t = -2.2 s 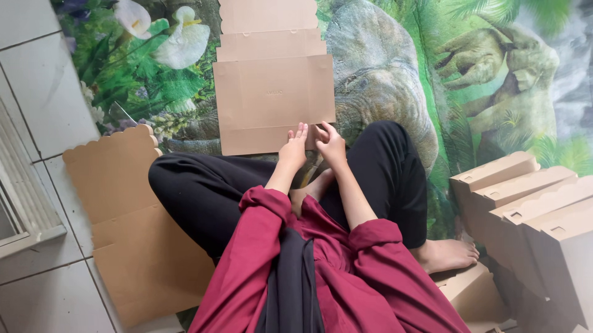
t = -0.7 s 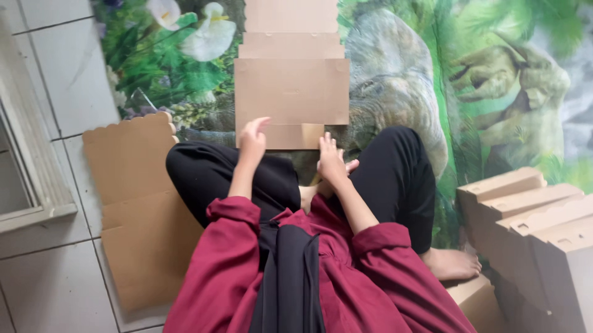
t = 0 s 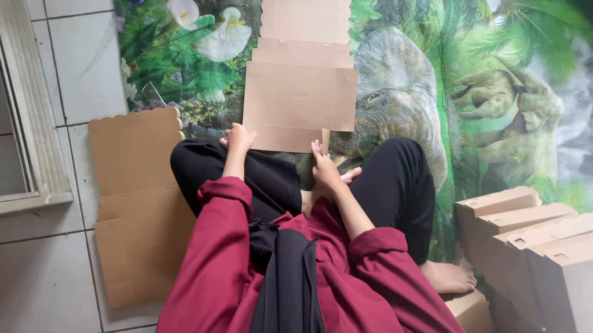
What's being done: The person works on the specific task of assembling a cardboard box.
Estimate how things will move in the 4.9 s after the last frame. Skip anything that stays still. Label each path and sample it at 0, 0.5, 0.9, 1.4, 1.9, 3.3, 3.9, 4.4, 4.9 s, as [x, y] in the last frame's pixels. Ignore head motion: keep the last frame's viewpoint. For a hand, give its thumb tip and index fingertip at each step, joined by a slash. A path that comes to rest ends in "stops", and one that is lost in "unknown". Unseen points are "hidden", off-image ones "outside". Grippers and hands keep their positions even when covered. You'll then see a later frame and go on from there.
flat brown cardboard box blank with scalloped edge: [302, 57] [286, 57] [280, 77] [258, 87] [264, 86] [265, 87] [296, 63] [295, 64] [300, 67]
left hand: [256, 134]/[236, 126] [273, 149]/[271, 148] [290, 155]/[288, 163] [292, 144]/[293, 146] [309, 145]/[314, 142] [312, 153]/[315, 152] [251, 120]/[252, 115] [298, 158]/[299, 135] [296, 134]/[299, 131]
right hand: [317, 168]/[312, 142] [300, 173]/[305, 144] [316, 168]/[298, 155] [323, 145]/[317, 135] [332, 147]/[323, 144] [327, 153]/[325, 151] [333, 154]/[326, 126] [337, 140]/[327, 128] [336, 135]/[340, 127]

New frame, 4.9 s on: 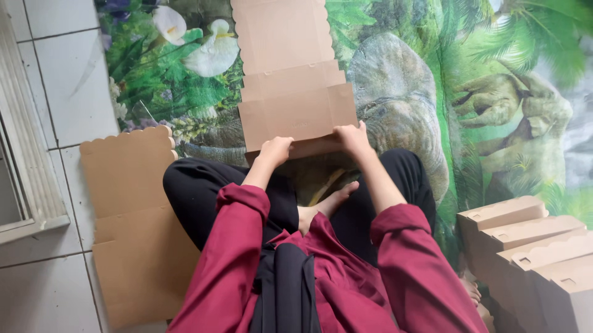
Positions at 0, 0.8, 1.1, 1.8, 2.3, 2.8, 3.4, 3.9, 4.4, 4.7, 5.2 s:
flat brown cardboard box blank with scalloped edge: [292, 79] [295, 77] [294, 75] [293, 76] [292, 81] [269, 88] [271, 85] [272, 86] [270, 105] [272, 116] [270, 112]
left hand: [290, 147]/[293, 144] [299, 166]/[305, 149] [294, 164]/[303, 147] [267, 170]/[275, 146] [259, 161]/[251, 145] [287, 188]/[287, 177] [282, 189]/[283, 187] [281, 188]/[282, 187] [279, 186]/[282, 181] stops
right hand: [331, 147]/[336, 138] [319, 166]/[310, 149] [328, 168]/[313, 146] [336, 172]/[331, 142] [307, 172]/[295, 138] [338, 149]/[328, 146] [301, 165]/[308, 139] [311, 147]/[307, 139] [338, 165]/[321, 154] [345, 165]/[333, 153] [332, 156]/[321, 149]

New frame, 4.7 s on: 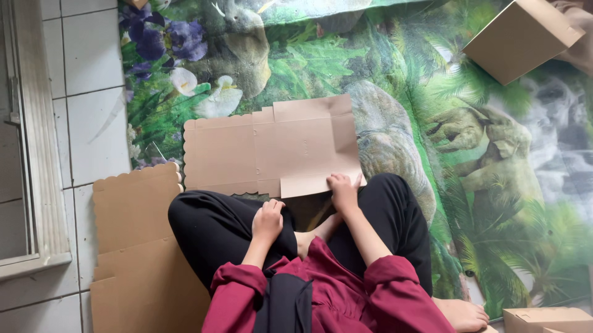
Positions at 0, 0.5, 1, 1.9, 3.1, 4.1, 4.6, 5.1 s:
flat brown cardboard box blank with scalloped edge: [271, 151] [269, 148] [271, 149] [271, 148] [273, 146] [274, 144] [277, 143] [297, 141]
left hand: [278, 214]/[283, 206] [278, 213]/[282, 206] [284, 194]/[275, 178] [289, 176]/[279, 170] [299, 187]/[308, 169] [275, 191]/[283, 172] [248, 218]/[257, 202] [203, 220]/[204, 210]
right hand: [339, 192]/[327, 181] [327, 184]/[316, 179] [330, 187]/[321, 182] [330, 193]/[316, 166] [340, 187]/[331, 169] [339, 170]/[333, 152] [290, 173]/[287, 173] [306, 193]/[304, 168]

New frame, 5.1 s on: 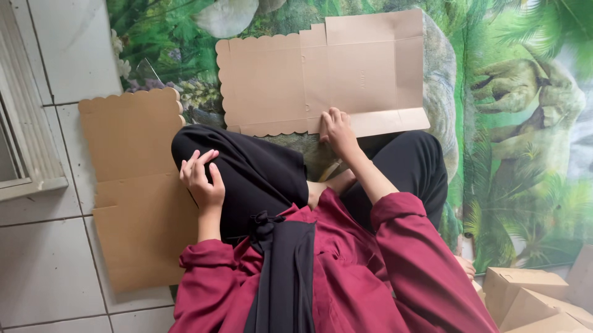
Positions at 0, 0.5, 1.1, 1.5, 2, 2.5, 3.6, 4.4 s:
flat brown cardboard box blank with scalloped edge: [321, 78] [321, 77] [321, 76] [322, 76] [324, 75] [323, 76] [326, 73] [357, 84]
left hand: [213, 165]/[214, 154] [211, 164]/[213, 154] [211, 164]/[214, 154] [212, 162]/[215, 152] [213, 161]/[216, 152] [213, 161]/[215, 151] [210, 164]/[214, 155] [302, 150]/[306, 131]
right hand: [322, 140]/[325, 112] [317, 118]/[318, 114] [320, 111]/[332, 91] [328, 129]/[321, 116] [323, 134]/[318, 113] [316, 132]/[311, 115] [301, 122]/[298, 113] [338, 136]/[338, 130]

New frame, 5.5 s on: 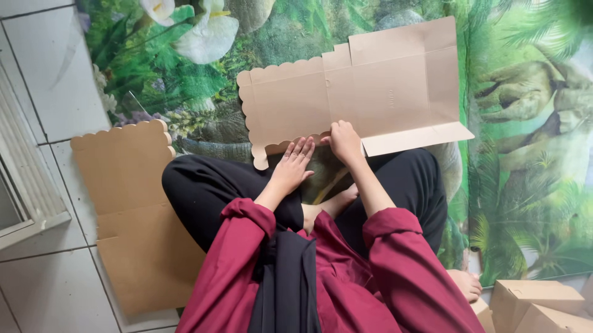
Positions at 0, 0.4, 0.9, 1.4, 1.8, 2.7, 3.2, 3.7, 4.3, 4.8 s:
flat brown cardboard box blank with scalloped edge: [348, 96] [349, 94] [348, 95] [348, 92] [345, 102] [335, 102] [341, 96] [339, 98] [337, 105] [353, 93]
left hand: [313, 173]/[313, 144] [309, 165]/[314, 142] [305, 167]/[287, 143] [295, 168]/[279, 147] [245, 157]/[250, 148] [189, 164]/[193, 163] [191, 161]/[193, 158] stops
right hand: [325, 142]/[335, 134] [328, 157]/[318, 139] [328, 162]/[318, 142] [329, 162]/[318, 141] [325, 166]/[315, 143] [265, 166]/[261, 161] [267, 155]/[267, 133] [256, 161]/[248, 155] [271, 178]/[278, 170] [313, 157]/[333, 147]

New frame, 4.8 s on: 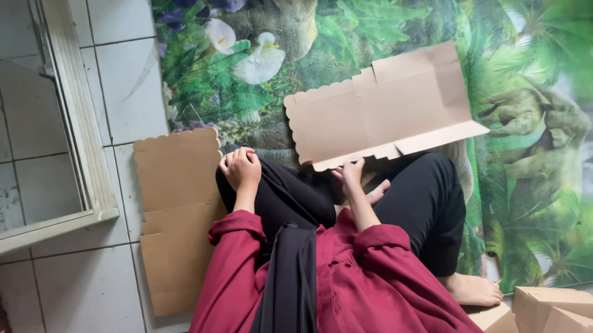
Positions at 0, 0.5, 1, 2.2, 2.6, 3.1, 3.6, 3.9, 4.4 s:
flat brown cardboard box blank with scalloped edge: [380, 109] [341, 102] [343, 100] [348, 98] [348, 95] [348, 88] [348, 84] [344, 83] [308, 110]
right hand: [344, 164]/[360, 156] [380, 154]/[385, 136] [329, 187]/[336, 166] [342, 176]/[362, 160] [340, 172]/[363, 157] [318, 156]/[336, 133] [339, 160]/[340, 130] [339, 141]/[333, 128] [353, 152]/[349, 149]

